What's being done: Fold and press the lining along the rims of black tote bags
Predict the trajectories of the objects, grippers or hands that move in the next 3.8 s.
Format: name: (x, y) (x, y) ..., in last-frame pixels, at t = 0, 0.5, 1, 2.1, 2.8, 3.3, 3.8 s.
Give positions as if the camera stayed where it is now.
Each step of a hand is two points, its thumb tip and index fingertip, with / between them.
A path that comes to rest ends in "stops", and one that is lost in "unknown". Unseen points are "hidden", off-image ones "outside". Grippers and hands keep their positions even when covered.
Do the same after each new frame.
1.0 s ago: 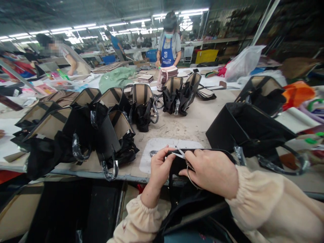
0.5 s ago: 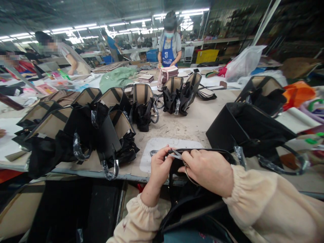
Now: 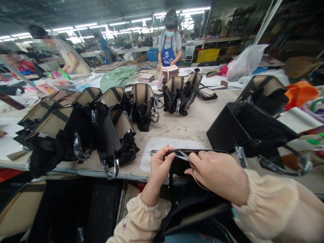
metal scissors: (190, 161) (185, 161) (184, 161) stops
right hand: (189, 169)/(196, 165) (183, 169)/(191, 161) (180, 170)/(190, 162) (179, 169)/(188, 162) (180, 166)/(188, 162) stops

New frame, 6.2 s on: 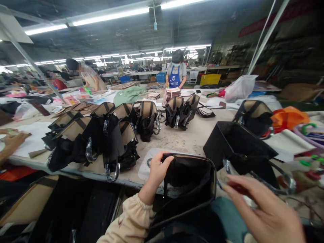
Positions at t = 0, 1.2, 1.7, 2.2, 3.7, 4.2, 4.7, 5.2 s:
black tote bag: (186, 190) (181, 198) (181, 196) (185, 192) (181, 194) (187, 193) (193, 192) (192, 193)
left hand: (172, 157)/(171, 155) (170, 163)/(172, 156) (172, 164)/(174, 159) (174, 162)/(177, 159) (174, 164)/(177, 159) (175, 163)/(178, 162) stops
right hand: (227, 189)/(225, 177) (175, 165)/(178, 166) (179, 162)/(185, 165) (181, 165)/(176, 157) (178, 161)/(179, 163) (180, 162)/(185, 164) (190, 161)/(196, 165) (190, 159)/(195, 163)

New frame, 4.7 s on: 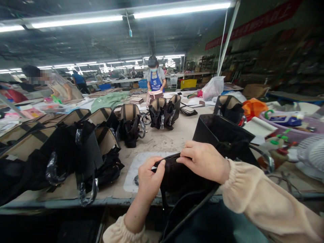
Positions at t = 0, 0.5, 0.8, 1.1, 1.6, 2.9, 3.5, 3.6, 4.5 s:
left hand: (163, 162)/(165, 162) (164, 163)/(166, 162) (164, 162)/(166, 162) (165, 161)/(167, 160) (169, 161)/(170, 164) (170, 155)/(170, 158) (172, 156)/(171, 160) stops
right hand: (179, 158)/(186, 161) (178, 155)/(184, 159) (178, 155)/(185, 159) (178, 154)/(184, 158) (178, 155)/(184, 158) (182, 160)/(190, 162) (189, 152)/(195, 155) (188, 151)/(195, 155) (188, 149)/(195, 153)

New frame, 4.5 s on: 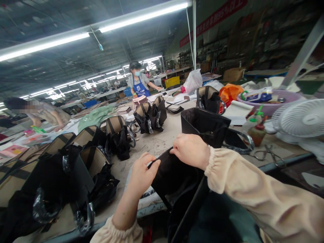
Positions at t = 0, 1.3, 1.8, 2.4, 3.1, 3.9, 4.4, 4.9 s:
black tote bag: (179, 189) (181, 186) (181, 185) (183, 184) (183, 184) (183, 183) (166, 193) (163, 190)
left hand: (158, 160)/(157, 167) (162, 156)/(159, 164) (162, 156)/(159, 164) (171, 151)/(166, 157) (171, 152)/(166, 160) (173, 148)/(169, 152) (156, 157)/(152, 163) (159, 157)/(152, 157)
right hand: (171, 149)/(179, 151) (175, 146)/(183, 147) (175, 145)/(182, 147) (178, 146)/(184, 146) (181, 144)/(187, 145) (181, 148)/(185, 141) (179, 161)/(175, 142) (174, 153)/(169, 153)

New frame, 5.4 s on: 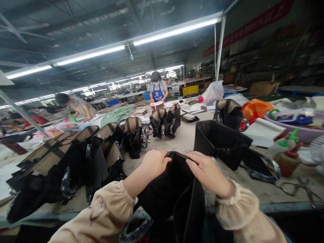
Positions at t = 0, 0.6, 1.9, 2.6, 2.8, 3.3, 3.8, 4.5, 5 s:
black tote bag: (173, 193) (176, 192) (164, 183) (174, 185) (172, 188) (169, 183) (170, 179) stops
left hand: (170, 158)/(164, 160) (172, 156)/(165, 164) (151, 152)/(148, 161) (159, 165)/(155, 162) (180, 169)/(182, 160) (180, 168)/(179, 159) (177, 160)/(174, 161) (177, 158)/(173, 161) (178, 157)/(175, 159)
right hand: (189, 159)/(179, 156) (195, 159)/(185, 158) (180, 220)/(190, 170) (191, 176)/(191, 169) (193, 177)/(190, 170) (193, 171)/(189, 166) (191, 166)/(188, 161) (191, 161)/(189, 159) (189, 160)/(187, 160)

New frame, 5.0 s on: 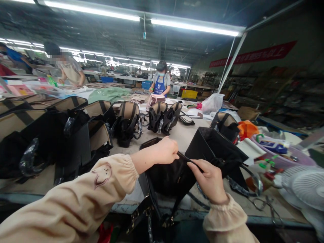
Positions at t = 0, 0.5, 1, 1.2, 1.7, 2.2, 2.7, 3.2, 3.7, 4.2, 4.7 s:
left hand: (178, 158)/(174, 158) (179, 156)/(173, 158) (179, 155)/(175, 156) (179, 154)/(176, 155) (179, 154)/(177, 155) (180, 154)/(177, 154) (180, 154)/(176, 156) (177, 154)/(172, 154) (178, 151)/(173, 153) stops
right hand: (191, 164)/(188, 163) (190, 164)/(188, 163) (196, 157)/(191, 155) (190, 154)/(187, 155) (195, 158)/(188, 150) (190, 157)/(188, 158) (202, 156)/(203, 159) (188, 157)/(186, 157) (190, 156)/(188, 158) stops

